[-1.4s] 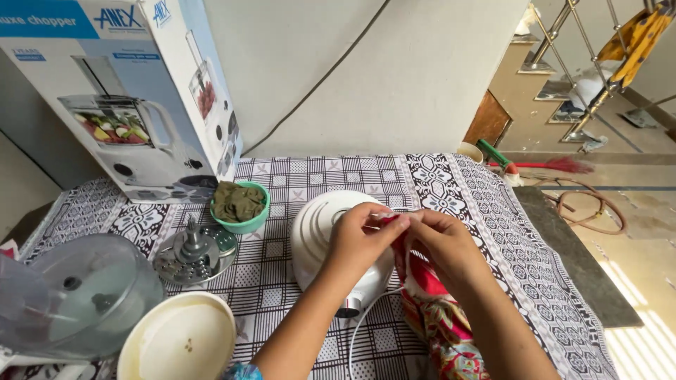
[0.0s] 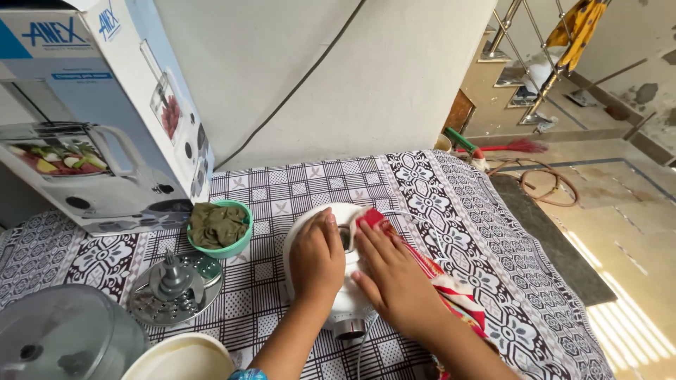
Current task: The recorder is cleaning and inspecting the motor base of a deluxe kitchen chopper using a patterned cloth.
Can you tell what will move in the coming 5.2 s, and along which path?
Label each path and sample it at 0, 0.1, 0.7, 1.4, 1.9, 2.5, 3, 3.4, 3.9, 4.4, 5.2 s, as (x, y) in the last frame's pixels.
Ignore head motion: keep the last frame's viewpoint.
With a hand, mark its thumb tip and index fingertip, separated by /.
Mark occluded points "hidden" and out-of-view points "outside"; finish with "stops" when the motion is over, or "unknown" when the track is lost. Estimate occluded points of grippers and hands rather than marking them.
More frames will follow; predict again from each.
red patterned cloth: (438, 285) (436, 284) (436, 295) (459, 343) (471, 337) (465, 345) (479, 339) (475, 342) (476, 343) (469, 349) (477, 333)
left hand: (329, 216)/(331, 213) (329, 216)/(331, 213) (333, 218)/(332, 211) (344, 237)/(336, 215) (354, 255)/(335, 214) (355, 262)/(339, 214) (356, 284)/(338, 215) (355, 279)/(335, 212) (355, 282)/(333, 215) (341, 275)/(336, 216) (337, 244)/(332, 215)
right hand: (356, 275)/(359, 234) (360, 295)/(363, 249) (344, 235)/(345, 210) (356, 319)/(368, 270) (365, 284)/(385, 245) (357, 330)/(372, 281) (372, 277)/(396, 239) (361, 310)/(387, 263) (367, 288)/(386, 249) (358, 310)/(367, 272) (380, 304)/(370, 271)

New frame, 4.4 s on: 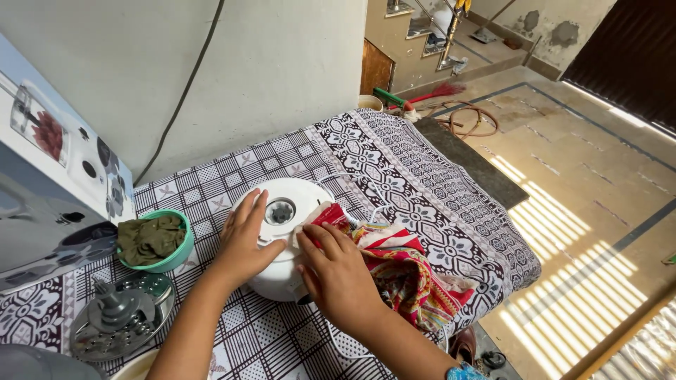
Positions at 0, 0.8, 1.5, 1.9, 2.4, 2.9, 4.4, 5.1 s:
white chopper motor base: (281, 239) (289, 238) stops
red patterned cloth: (404, 269) (409, 254) (397, 236) (383, 222) (379, 219) (396, 238) (388, 231) (397, 238)
left hand: (285, 245)/(264, 192) (270, 217)/(259, 191) (292, 236)/(246, 196) (292, 237)/(230, 190) (284, 240)/(227, 189) (292, 237)/(237, 192) (285, 239)/(239, 192) (294, 235)/(238, 192)
right hand: (301, 270)/(300, 233) (322, 258)/(303, 232) (297, 242)/(298, 203) (273, 215)/(268, 189) (263, 227)/(255, 196) (295, 230)/(291, 200) (272, 234)/(267, 212) (296, 222)/(286, 203)

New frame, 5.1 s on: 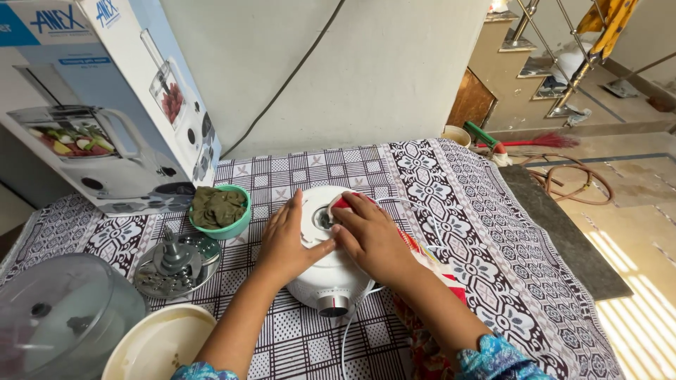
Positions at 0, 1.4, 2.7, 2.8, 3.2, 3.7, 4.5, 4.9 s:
red patterned cloth: (435, 283) (434, 284) (415, 310) (418, 303) (430, 295) stops
left hand: (333, 244)/(295, 188) (334, 242)/(302, 193) (332, 242)/(299, 195) (332, 242)/(299, 194) (324, 231)/(299, 194) (314, 222)/(301, 195) (308, 217)/(306, 196) (292, 209)/(293, 197)
right hand: (338, 232)/(334, 211) (370, 226)/(364, 209) (360, 225)/(351, 204) (359, 234)/(358, 208) (341, 268)/(355, 233) (338, 263)/(345, 234) (334, 283)/(336, 244) (323, 294)/(351, 239)

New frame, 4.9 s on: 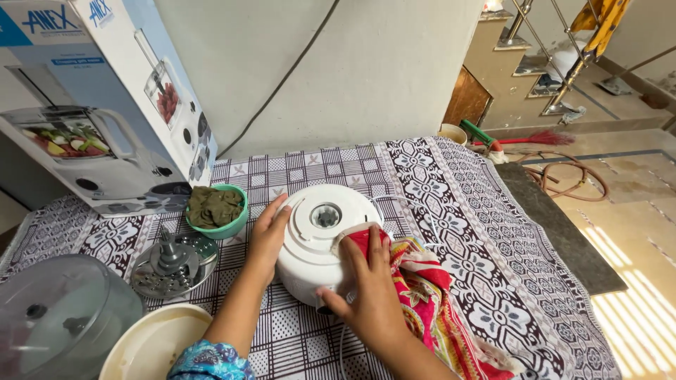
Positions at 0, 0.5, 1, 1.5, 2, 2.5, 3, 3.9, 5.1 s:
red patterned cloth: (428, 296) (417, 316) (425, 277) (422, 276) (424, 292) (407, 274) (421, 284) (440, 287) (433, 282)
left hand: (289, 209)/(290, 197) (291, 224)/(282, 212) (293, 233)/(279, 218) (292, 233)/(276, 217) (292, 234)/(278, 217) (287, 237)/(279, 219) (288, 235)/(277, 217) (316, 205)/(319, 193) (316, 203)/(317, 195)
right hand: (320, 294)/(347, 239) (360, 282)/(362, 230) (337, 294)/(335, 244) (329, 298)/(326, 252) (316, 279)/(312, 242) (297, 244)/(302, 210) (339, 314)/(326, 270) (362, 278)/(360, 257) (364, 283)/(358, 255)

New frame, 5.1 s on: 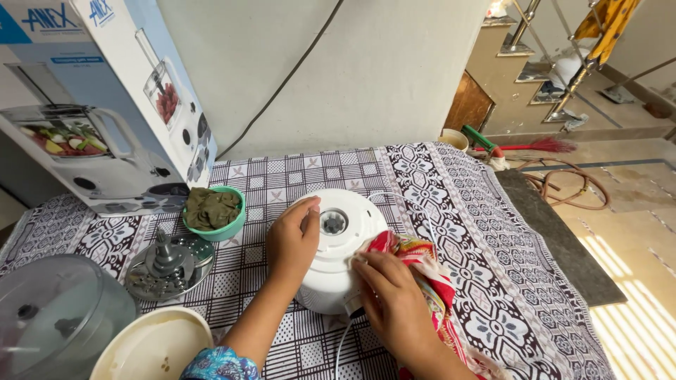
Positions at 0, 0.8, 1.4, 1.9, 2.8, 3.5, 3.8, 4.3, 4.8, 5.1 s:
red patterned cloth: (433, 290) (412, 324) (416, 311) (413, 301) (410, 304) (410, 287) (409, 293) (407, 289) (425, 270) (418, 280)
left hand: (316, 208)/(317, 200) (311, 208)/(314, 203) (311, 208)/(314, 204) (301, 205)/(304, 199) (279, 208)/(279, 193) (264, 212)/(277, 195) (259, 213)/(274, 194) (264, 215)/(277, 196) (270, 213)/(283, 197) (271, 213)/(287, 198)
right hand: (363, 290)/(357, 262) (361, 238)/(370, 216) (349, 205)/(351, 192) (349, 201)/(350, 190) (319, 192)/(318, 197) (296, 210)/(297, 212) (306, 195)/(306, 199) (315, 186)/(317, 195) (376, 243)/(377, 221) (360, 304)/(361, 268)

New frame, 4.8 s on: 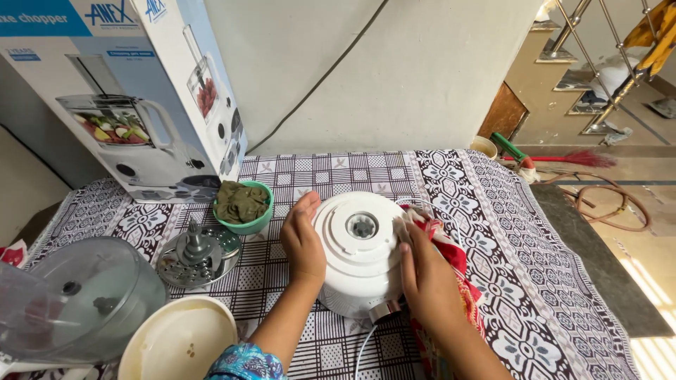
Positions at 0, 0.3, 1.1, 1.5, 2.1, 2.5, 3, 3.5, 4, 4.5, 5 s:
red patterned cloth: (454, 280) (447, 290) (461, 301) (459, 298) (454, 298) (440, 320) (438, 320) (436, 333) (436, 336) (439, 345) (431, 320)
left hand: (300, 208)/(313, 194) (301, 209)/(317, 195) (349, 212)/(345, 199) (343, 207)/(343, 202) (346, 210)/(344, 202) (348, 212)/(345, 201) (345, 207)/(344, 203) (349, 207)/(333, 197) (344, 207)/(328, 196) (339, 193)/(337, 194) (393, 267)/(361, 176)
right hand: (405, 248)/(407, 226) (385, 308)/(389, 272) (399, 287)/(422, 245) (397, 265)/(422, 230) (401, 254)/(423, 238) (405, 184)/(390, 198) (422, 224)/(392, 225) (429, 246)/(404, 254) (444, 233)/(398, 257) (420, 264)/(431, 277) (399, 239)/(424, 254)

